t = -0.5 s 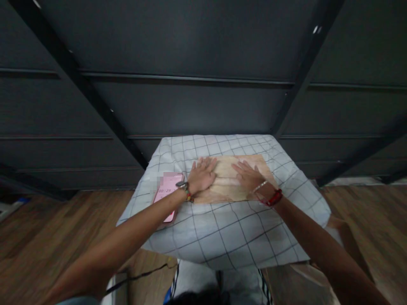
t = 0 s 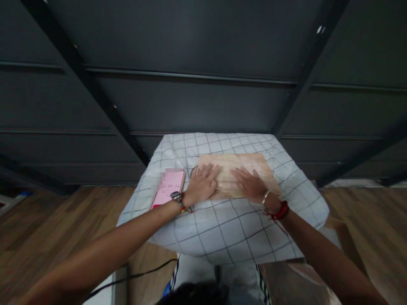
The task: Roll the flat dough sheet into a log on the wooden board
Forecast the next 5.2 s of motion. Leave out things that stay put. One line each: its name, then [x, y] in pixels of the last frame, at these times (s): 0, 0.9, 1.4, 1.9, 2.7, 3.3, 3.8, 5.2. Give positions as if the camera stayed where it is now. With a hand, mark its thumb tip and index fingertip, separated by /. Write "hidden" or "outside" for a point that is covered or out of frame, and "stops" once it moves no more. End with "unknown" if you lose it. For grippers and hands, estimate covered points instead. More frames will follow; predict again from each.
wooden rolling pin: [228, 186] [227, 171] [226, 174] [232, 185] [232, 188] [232, 191] [233, 180] [231, 164]
left hand: [216, 177]/[219, 163] [215, 155]/[211, 143] [215, 160]/[215, 155] [218, 181]/[220, 171] [218, 181]/[220, 171] [219, 179]/[222, 168] [219, 173]/[220, 162] [221, 157]/[218, 161]
right hand: [238, 181]/[230, 170] [234, 157]/[230, 147] [233, 162]/[228, 158] [245, 181]/[239, 173] [247, 181]/[240, 171] [247, 180]/[240, 170] [248, 173]/[242, 164] [240, 163]/[239, 161]

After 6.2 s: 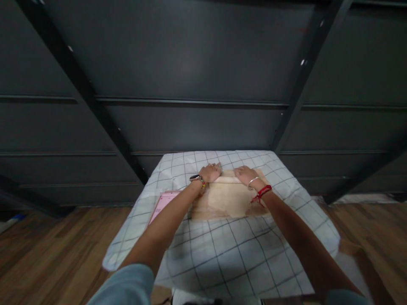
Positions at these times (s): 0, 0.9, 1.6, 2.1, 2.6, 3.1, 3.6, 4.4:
wooden rolling pin: [228, 180] [230, 185] [227, 175] [230, 182] [234, 197] [229, 186] [229, 189] [229, 195]
left hand: [220, 170]/[220, 164] [218, 178]/[219, 167] [216, 160]/[217, 160] [221, 176]/[222, 174] [223, 208]/[225, 193] [217, 181]/[217, 175] [216, 183]/[216, 174] [219, 187]/[219, 176]
right hand: [237, 174]/[234, 174] [236, 181]/[235, 174] [234, 162]/[234, 166] [237, 178]/[235, 176] [243, 204]/[240, 191] [238, 185]/[235, 181] [238, 187]/[233, 181] [239, 189]/[235, 181]

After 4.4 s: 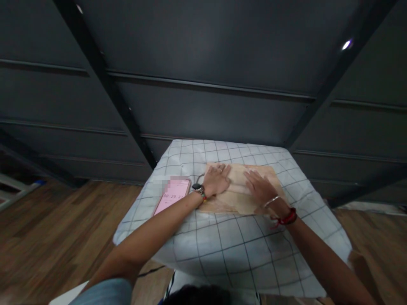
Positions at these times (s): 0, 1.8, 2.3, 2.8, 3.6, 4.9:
wooden rolling pin: [237, 188] [239, 193] [240, 190] [243, 201] [234, 177] [236, 182]
left hand: [228, 180]/[229, 168] [229, 186]/[230, 172] [235, 183]/[235, 180] [236, 206]/[236, 194] [224, 160]/[221, 154] [225, 176]/[223, 167]
right hand: [248, 183]/[245, 175] [248, 194]/[241, 183] [245, 186]/[242, 180] [254, 208]/[247, 197] [245, 167]/[242, 162] [244, 173]/[240, 168]

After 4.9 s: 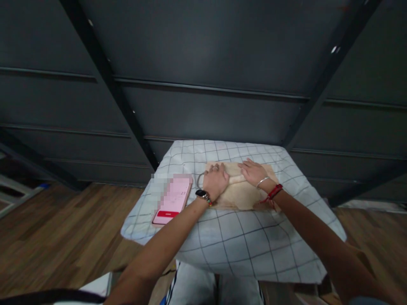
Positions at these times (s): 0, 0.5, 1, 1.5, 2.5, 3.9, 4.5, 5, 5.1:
wooden rolling pin: [235, 179] [233, 173] [228, 169] [233, 172] [240, 182] [243, 189] [243, 196] stops
left hand: [225, 173]/[223, 164] [223, 164]/[221, 159] [218, 155]/[216, 154] [225, 165]/[223, 160] [231, 169]/[230, 163] [234, 177]/[237, 164] [233, 191]/[235, 178] [234, 191]/[235, 183] [226, 189]/[227, 182]
right hand: [243, 170]/[239, 166] [238, 163]/[234, 156] unknown

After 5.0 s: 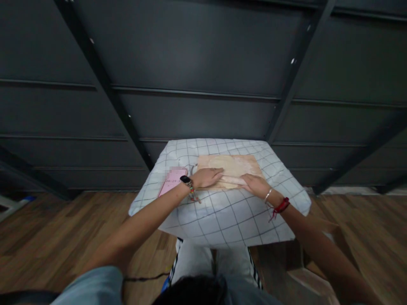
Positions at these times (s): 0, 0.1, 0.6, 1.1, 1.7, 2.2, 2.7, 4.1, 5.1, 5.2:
wooden rolling pin: [232, 180] [231, 180] [238, 161] [230, 162] [221, 173] [222, 175] [218, 181] [224, 176] [223, 177] [222, 178]
left hand: [222, 176]/[223, 171] [215, 174]/[217, 170] [215, 184]/[213, 171] [208, 163]/[207, 155] [214, 165]/[219, 159] [215, 167]/[220, 158] [214, 169]/[221, 160] [217, 166]/[221, 158] [219, 165]/[223, 155] [218, 164]/[223, 155]
right hand: [241, 187]/[240, 181] [248, 184]/[245, 179] [251, 171]/[252, 170] [247, 170]/[247, 167] [228, 176]/[226, 170] [229, 179]/[227, 173] [227, 184]/[225, 177] [231, 175]/[228, 171] [229, 176]/[227, 174] [225, 181]/[227, 178]

